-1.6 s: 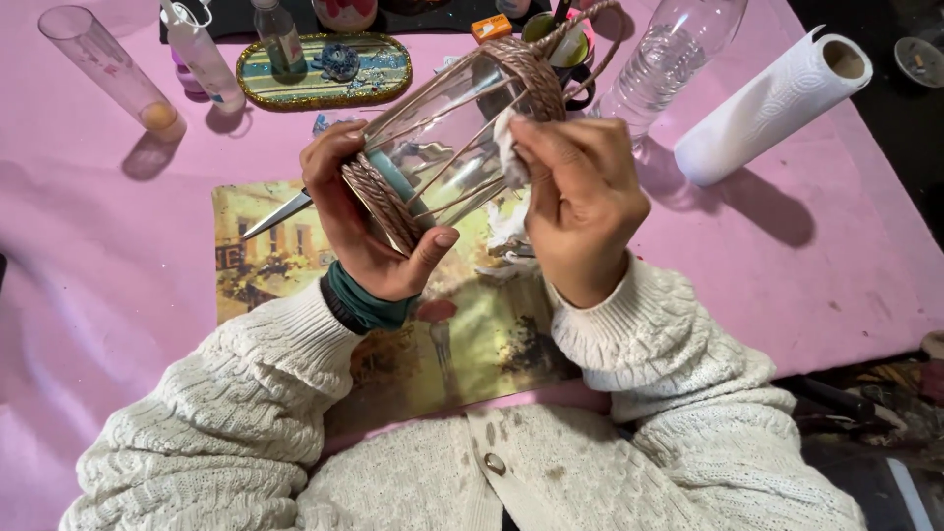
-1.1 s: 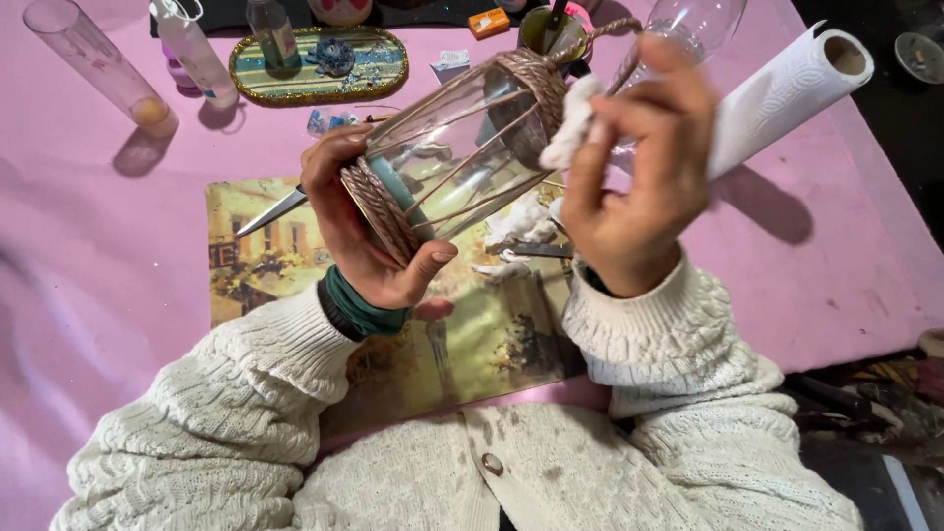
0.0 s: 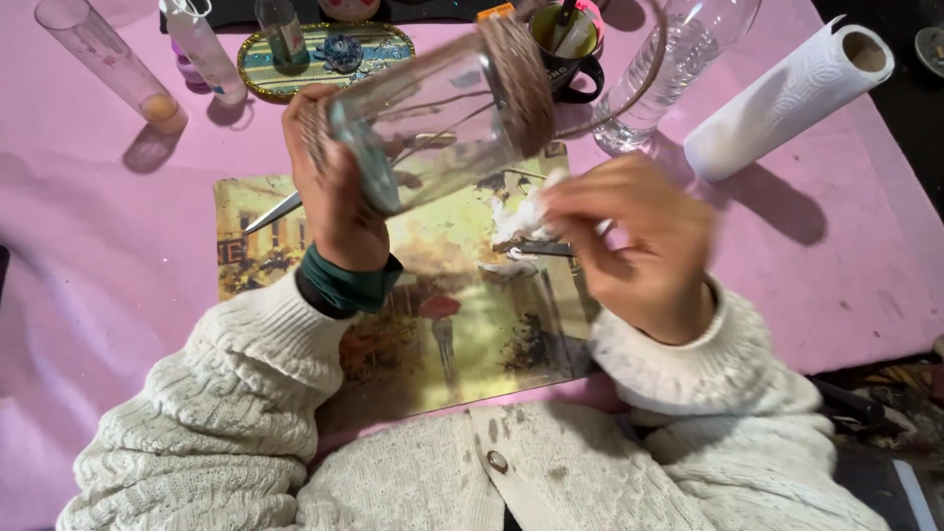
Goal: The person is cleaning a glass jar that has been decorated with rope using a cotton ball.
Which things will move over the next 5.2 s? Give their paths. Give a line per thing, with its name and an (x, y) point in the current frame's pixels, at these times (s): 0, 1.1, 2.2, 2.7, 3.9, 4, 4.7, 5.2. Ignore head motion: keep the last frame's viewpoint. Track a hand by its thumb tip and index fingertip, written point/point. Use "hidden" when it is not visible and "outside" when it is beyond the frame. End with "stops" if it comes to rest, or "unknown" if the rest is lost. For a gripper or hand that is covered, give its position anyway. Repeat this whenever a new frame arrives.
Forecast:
rope-decorated glass jar: (435, 121) (396, 113) (418, 192) (399, 190) (396, 173) stops
white cotton ball: (549, 192) hidden (483, 199) (469, 182) (474, 249) (481, 236) (533, 214) (501, 219)
crumpled white paper towel: (522, 218) (566, 187) (584, 212) stops
left hand: (340, 151)/(336, 89) (292, 111)/(401, 71) (336, 176)/(367, 163) (330, 190)/(357, 141) (437, 276)/(456, 253) (429, 268)/(433, 250) (494, 329)/(491, 262) (459, 255)/(450, 230)
right hand: (541, 224)/(538, 224) (562, 178)/(561, 163) (465, 207)/(459, 181) (446, 201)/(439, 145) (516, 250)/(518, 239) (556, 215)/(562, 203) (534, 251)/(531, 184) (502, 237)/(502, 215)

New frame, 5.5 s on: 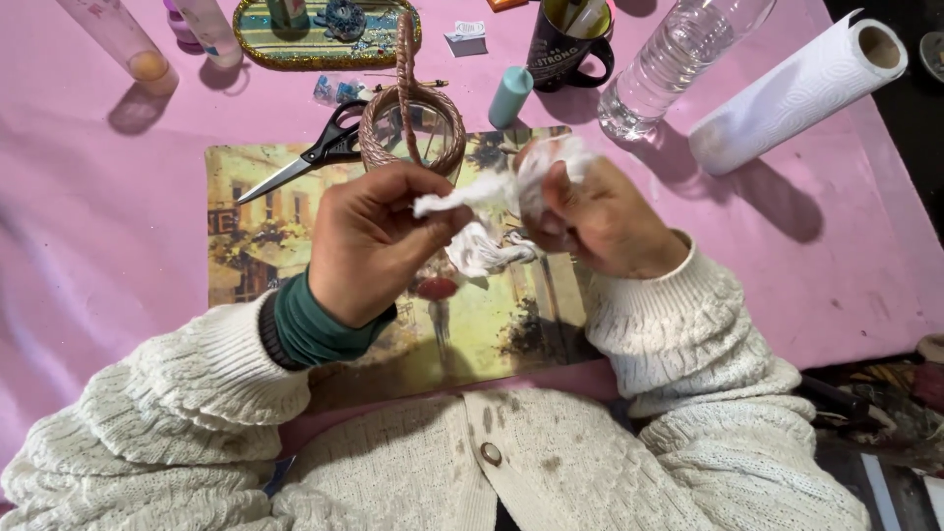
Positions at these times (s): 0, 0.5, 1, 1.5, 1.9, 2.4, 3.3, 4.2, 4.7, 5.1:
white cotton ball: (519, 177) (485, 199) (481, 206) (495, 217) (487, 217) (483, 207) (476, 222) (488, 255) (478, 184) (472, 130)
left hand: (457, 218)/(453, 198) (475, 228)/(470, 211) (476, 236)/(463, 213) (490, 250)/(482, 207) (479, 236)/(473, 216) (475, 234)/(468, 205) (510, 262)/(502, 184) (507, 281)/(502, 201) (485, 257)/(504, 211) (398, 238)/(311, 91)
right hand: (546, 168)/(523, 191) (491, 207)/(496, 184) (498, 212)/(502, 196) (485, 224)/(496, 202) (501, 228)/(496, 199) (495, 225)/(497, 195) (494, 240)/(474, 229) (500, 258)/(463, 239) (485, 248)/(468, 246) (476, 163)/(467, 138)

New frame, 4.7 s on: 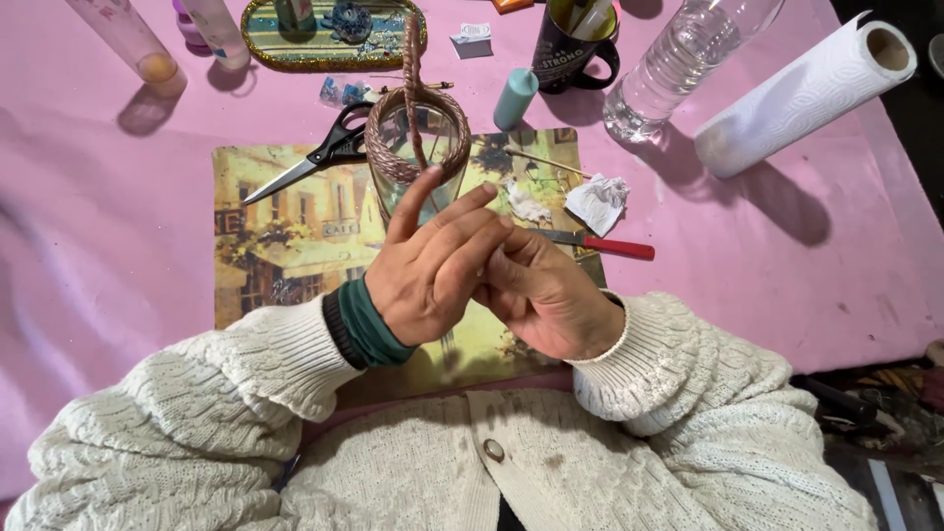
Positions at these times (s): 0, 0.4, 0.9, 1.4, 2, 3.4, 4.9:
rope-decorated glass jar: (417, 155) (417, 155) (427, 155) (455, 180) (511, 232) (553, 256) (549, 258)
white cotton ball: (484, 190) (477, 136) (474, 180) (472, 210) (522, 272) (502, 268) (527, 244)
left hand: (490, 263)/(509, 217) (404, 243)/(318, 98) (438, 247)/(390, 99) (449, 244)/(445, 128) (424, 179)/(460, 75) (501, 232)/(520, 136) (475, 225)/(520, 128)
right hand: (490, 253)/(473, 252) (481, 169)/(472, 144) (473, 161)/(462, 168) (533, 233)/(526, 219) (520, 291)/(509, 256) (520, 226)/(475, 215) (544, 251)/(513, 217)

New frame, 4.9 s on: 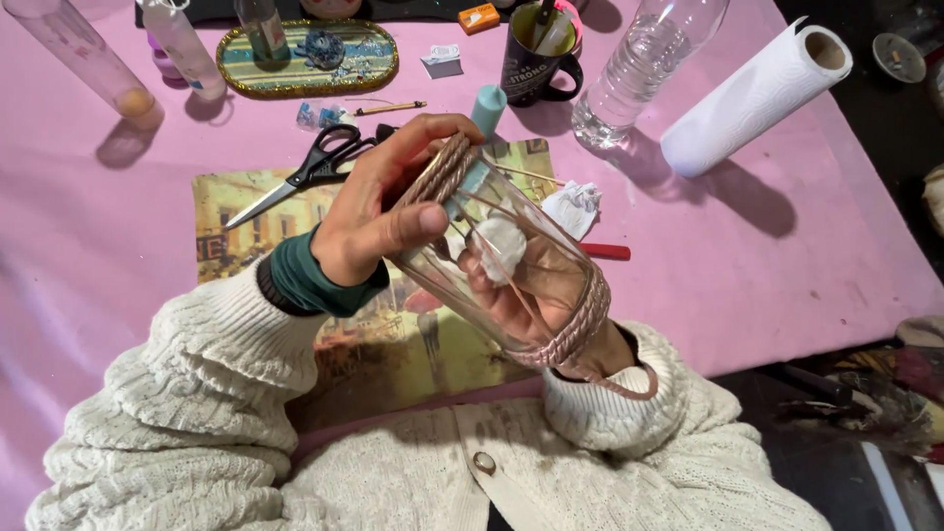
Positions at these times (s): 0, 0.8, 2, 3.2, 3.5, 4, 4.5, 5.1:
rope-decorated glass jar: (499, 251) (492, 242) (494, 253) (475, 230) (476, 237) (469, 229) (465, 240) (475, 226)
white cotton ball: (499, 246) (488, 263) (494, 267) (462, 255) (487, 231) (486, 247) (452, 291) (458, 250)
left hand: (439, 228)/(479, 137) (433, 235)/(476, 132) (429, 248)/(484, 145) (406, 215)/(460, 119) (411, 200)/(463, 125) (396, 216)/(450, 111) (394, 232)/(455, 123) (429, 205)/(458, 119)
right hand: (515, 252)/(483, 221) (513, 227)/(475, 237) (495, 257)/(461, 231) (494, 271)/(510, 267) (514, 229)/(483, 203) (509, 260)/(474, 206) (478, 311)/(466, 292) (452, 267)/(449, 255)

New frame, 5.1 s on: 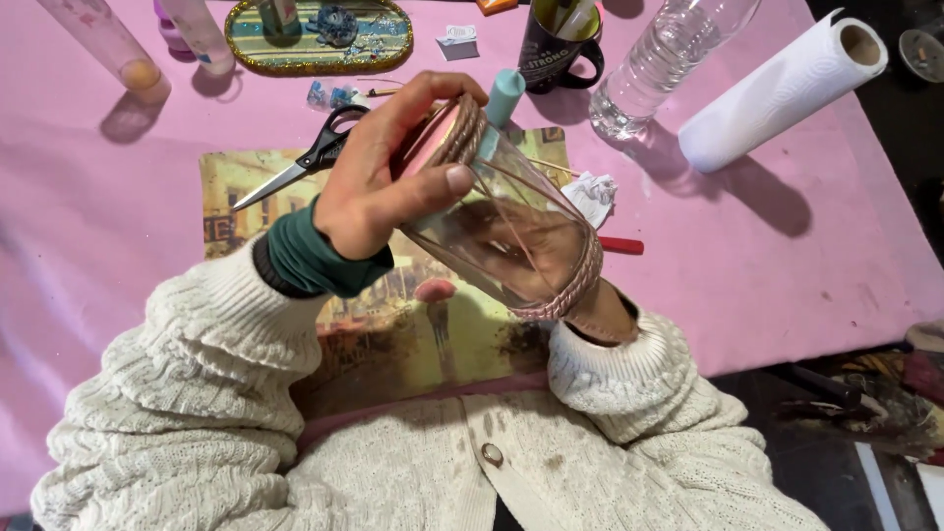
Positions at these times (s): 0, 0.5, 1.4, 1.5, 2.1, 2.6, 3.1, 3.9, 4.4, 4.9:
rope-decorated glass jar: (499, 212) (498, 220) (498, 226) (502, 221) (517, 244) (503, 252) (506, 249) (506, 237) (500, 230) (507, 234)
white cotton ball: (475, 237) (478, 209) (486, 248) (488, 255) (465, 267) (445, 278) (424, 269) (506, 290) (520, 291) (521, 270)
left hand: (454, 189)/(485, 100) (461, 161)/(480, 116) (455, 214)/(485, 105) (462, 204)/(487, 106) (466, 163)/(495, 148) (482, 220)/(489, 160) (461, 224)/(483, 158) (440, 174)/(476, 127) (442, 187)/(476, 134) (442, 181)/(481, 134)
right hand: (468, 254)/(466, 242) (514, 242)/(491, 190) (501, 249)/(473, 239) (519, 228)/(470, 189) (475, 284)/(440, 279) (487, 279)/(457, 262) (497, 304)/(451, 289) (514, 245)/(457, 252) (559, 324)/(549, 270) (577, 311)/(526, 231)

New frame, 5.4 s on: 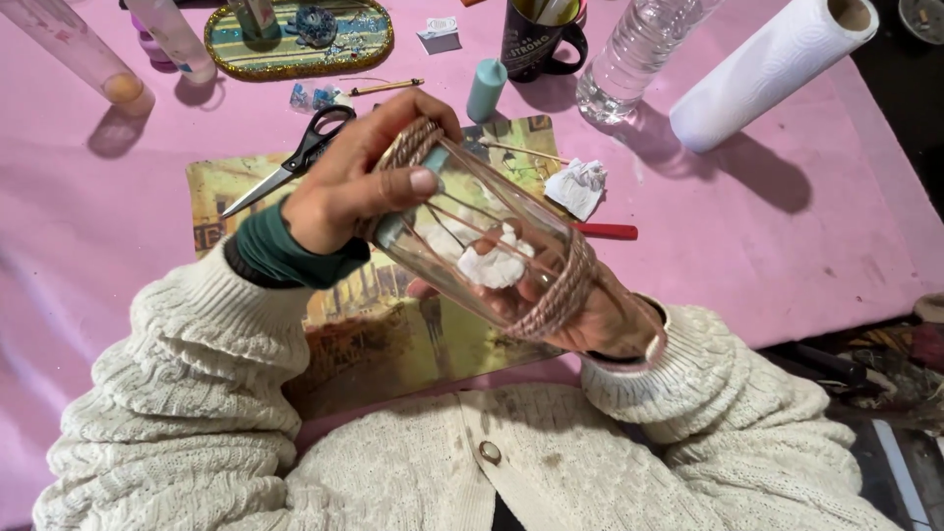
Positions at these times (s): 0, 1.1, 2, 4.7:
rope-decorated glass jar: (481, 233) (464, 232) (459, 226) (472, 231)
white cotton ball: (493, 263) (504, 258) (469, 275) (424, 240)
left hand: (422, 190)/(456, 144) (412, 179)/(447, 142) (412, 176)/(437, 138) (449, 178)/(464, 146)
right hand: (539, 280)/(486, 228) (542, 266)/(497, 236) (495, 292)/(472, 247) (444, 257)/(432, 219)

